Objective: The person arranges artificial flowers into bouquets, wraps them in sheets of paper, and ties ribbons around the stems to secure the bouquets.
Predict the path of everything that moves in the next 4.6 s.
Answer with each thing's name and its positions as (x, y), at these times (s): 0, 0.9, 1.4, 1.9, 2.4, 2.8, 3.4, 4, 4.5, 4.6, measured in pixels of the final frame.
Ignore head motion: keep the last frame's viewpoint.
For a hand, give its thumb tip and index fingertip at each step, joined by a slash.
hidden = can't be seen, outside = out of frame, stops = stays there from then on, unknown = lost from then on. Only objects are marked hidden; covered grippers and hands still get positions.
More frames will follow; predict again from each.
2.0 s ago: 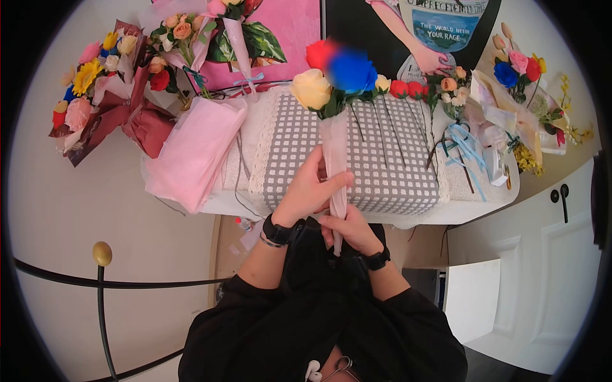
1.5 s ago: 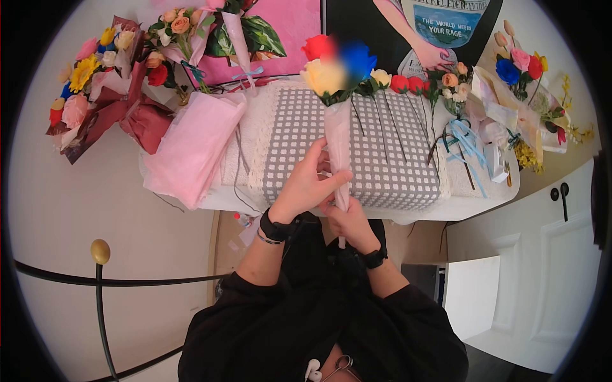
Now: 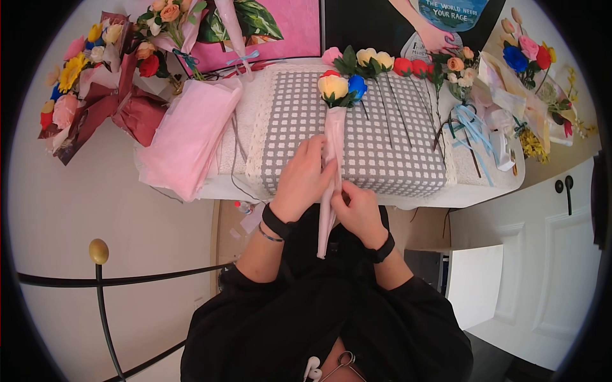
pink wrapping paper sheet: (334, 162) (335, 162) (339, 161) (317, 166) (317, 167) (321, 166) (347, 185) (339, 198) (269, 184) (265, 184)
red artificial rose: (331, 74) (327, 72) (327, 74) (276, 73) (275, 73) (265, 58) (415, 72) (516, 18) (308, 26) (302, 46)
blue artificial rose: (357, 86) (350, 80) (351, 81) (256, 96) (256, 95) (294, 84) (376, 70) (480, 6) (288, 45) (286, 63)
cream artificial rose: (333, 88) (323, 85) (320, 84) (292, 91) (290, 93) (289, 74) (425, 107) (523, 48) (317, 40) (313, 55)
left hand: (331, 163)/(323, 141) (323, 112)/(319, 99) (342, 158)/(339, 137) (292, 161)/(293, 142) (296, 166)/(277, 136) (292, 169)/(275, 139) (352, 207)/(337, 169) (312, 212)/(309, 192) (243, 204)/(233, 187) (235, 207)/(227, 190)
right hand: (336, 191)/(342, 197) (341, 191)/(347, 194) (341, 179)/(342, 190) (337, 180)/(334, 191) (339, 182)/(338, 193) (346, 191)/(352, 202) (361, 135)/(350, 136) (478, 47)/(463, 44) (299, 71)/(302, 72) (302, 79)/(308, 83)

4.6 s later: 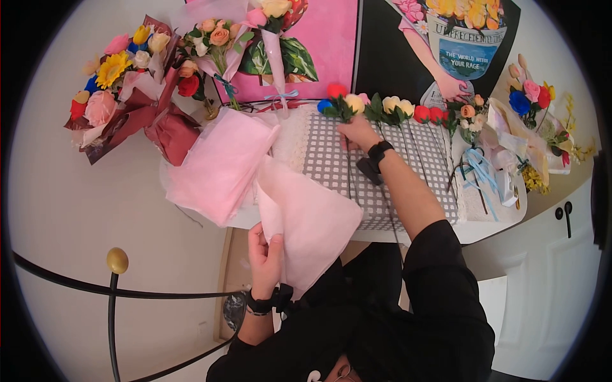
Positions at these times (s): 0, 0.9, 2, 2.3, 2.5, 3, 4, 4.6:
pink wrapping paper sheet: (306, 218) (313, 220) (330, 220) (332, 221) (325, 222) (324, 222) (327, 226) (323, 228)
red artificial rose: (337, 91) (381, 62) (432, 106) stops
blue artificial rose: (325, 107) (329, 107) (329, 107) (329, 107) (329, 107) (314, 108) (348, 97) (348, 97)
cream artificial rose: (354, 103) (363, 111) (363, 111) (363, 111) (363, 111) (363, 111) (371, 120) (406, 90)
left hand: (277, 236)/(269, 220) (282, 236)/(274, 222) (300, 234)/(292, 217) (300, 235)/(291, 219) (296, 238)/(288, 224) stops
right hand: (338, 123)/(342, 127) (398, 120)/(401, 128) (432, 156)/(437, 152) (373, 158)/(383, 158) (354, 151)/(366, 151) (342, 150)/(346, 153) (353, 135)/(360, 139) (412, 111)/(414, 119)

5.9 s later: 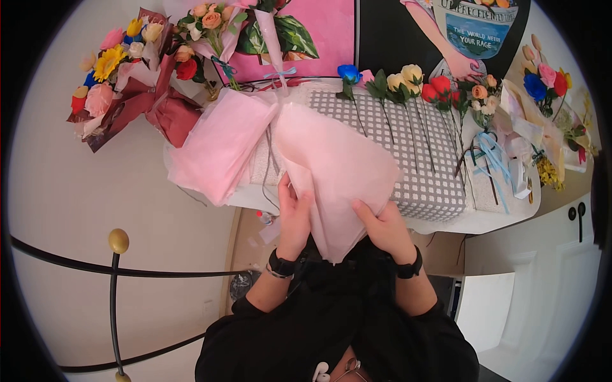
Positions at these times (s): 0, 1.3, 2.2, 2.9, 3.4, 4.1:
pink wrapping paper sheet: (335, 172) (343, 166) (222, 120) (224, 142) stops
wrapped bouquet of pink, white and cream roses: (269, 33) (269, 33) (269, 33) (269, 33) (269, 30) (338, 24)
light blue ribbon: (281, 74) (281, 74) (281, 74) (281, 74) (308, 82) (401, 123)
left hand: (307, 190)/(298, 171) (270, 204)/(260, 191) (178, 143)/(182, 139) (228, 118)/(219, 105) (288, 49)/(274, 49) (394, 64)/(390, 70)
right hand: (352, 208)/(349, 197) (390, 179)/(385, 168) (345, 199)/(333, 191) (394, 168)/(387, 164) (397, 169)/(392, 167) (373, 170)/(374, 149)

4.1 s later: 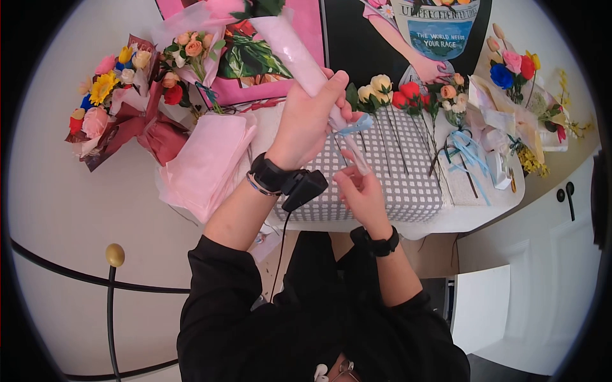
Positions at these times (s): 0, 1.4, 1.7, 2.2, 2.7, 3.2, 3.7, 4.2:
wrapped bouquet of pink, white and cream roses: (290, 50) (284, 72) (278, 68) (240, 54) (268, 85) (310, 155) (387, 192) (375, 185)
light blue ribbon: (352, 127) (360, 130) (348, 153) (362, 188) (500, 124) (469, 148) stops
left hand: (340, 77)/(340, 82) (330, 89)/(331, 94) (324, 85)/(329, 91) (289, 74)/(293, 74) (302, 123)/(300, 112) (328, 203)/(315, 181) (379, 241)/(379, 222) (364, 223)/(356, 199)
right hand: (340, 175)/(340, 156) (346, 169)/(329, 166) (322, 196)/(323, 202) (381, 228)/(383, 231) (510, 127)/(500, 122) (466, 157)/(473, 165) (386, 180)/(373, 165) (384, 178)/(372, 165)

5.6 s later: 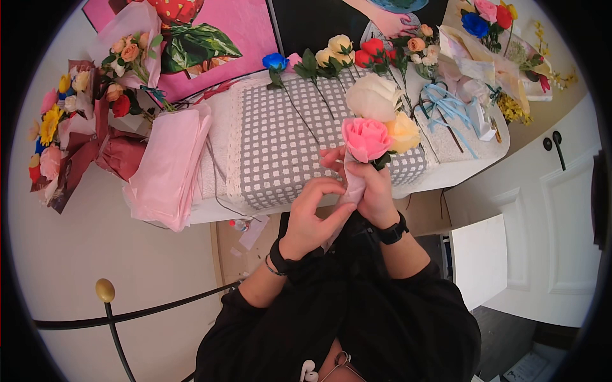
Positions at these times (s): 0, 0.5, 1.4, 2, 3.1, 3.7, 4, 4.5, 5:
wrapped bouquet of pink, white and cream roses: (357, 180) (358, 175) (358, 202) (359, 189) (360, 176) (359, 173) (375, 170) (373, 162) (373, 165)
left hand: (350, 208)/(341, 190) (341, 201)/(343, 183) (333, 235)/(342, 223) (355, 235)/(346, 229) (354, 231)/(350, 222) (347, 214)/(350, 204) (351, 221)/(352, 196) (341, 209)/(332, 186) (349, 211)/(342, 187)
right hand: (354, 165)/(338, 148) (342, 166)/(332, 157) (343, 206)/(335, 172) (337, 201)/(339, 191) (340, 188)/(338, 173) (343, 189)/(332, 170) (368, 188)/(355, 184) (356, 180)/(342, 150) (374, 168)/(354, 148)

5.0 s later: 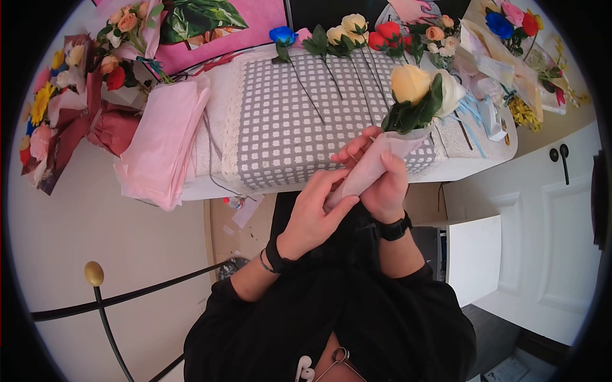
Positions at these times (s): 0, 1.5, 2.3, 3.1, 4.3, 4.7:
wrapped bouquet of pink, white and cream roses: (385, 153) (379, 167) (381, 151) (379, 163) (362, 152) (357, 151)
left hand: (354, 200)/(348, 174) (341, 187)/(337, 184) (333, 185)/(319, 179) (305, 145)/(274, 114) (339, 200)/(318, 144) (337, 200)/(318, 150)
right hand: (387, 157)/(366, 133) (365, 159)/(362, 155) (376, 167)/(365, 130) (375, 168)/(370, 139) (375, 149)/(349, 134) (354, 149)/(342, 137)

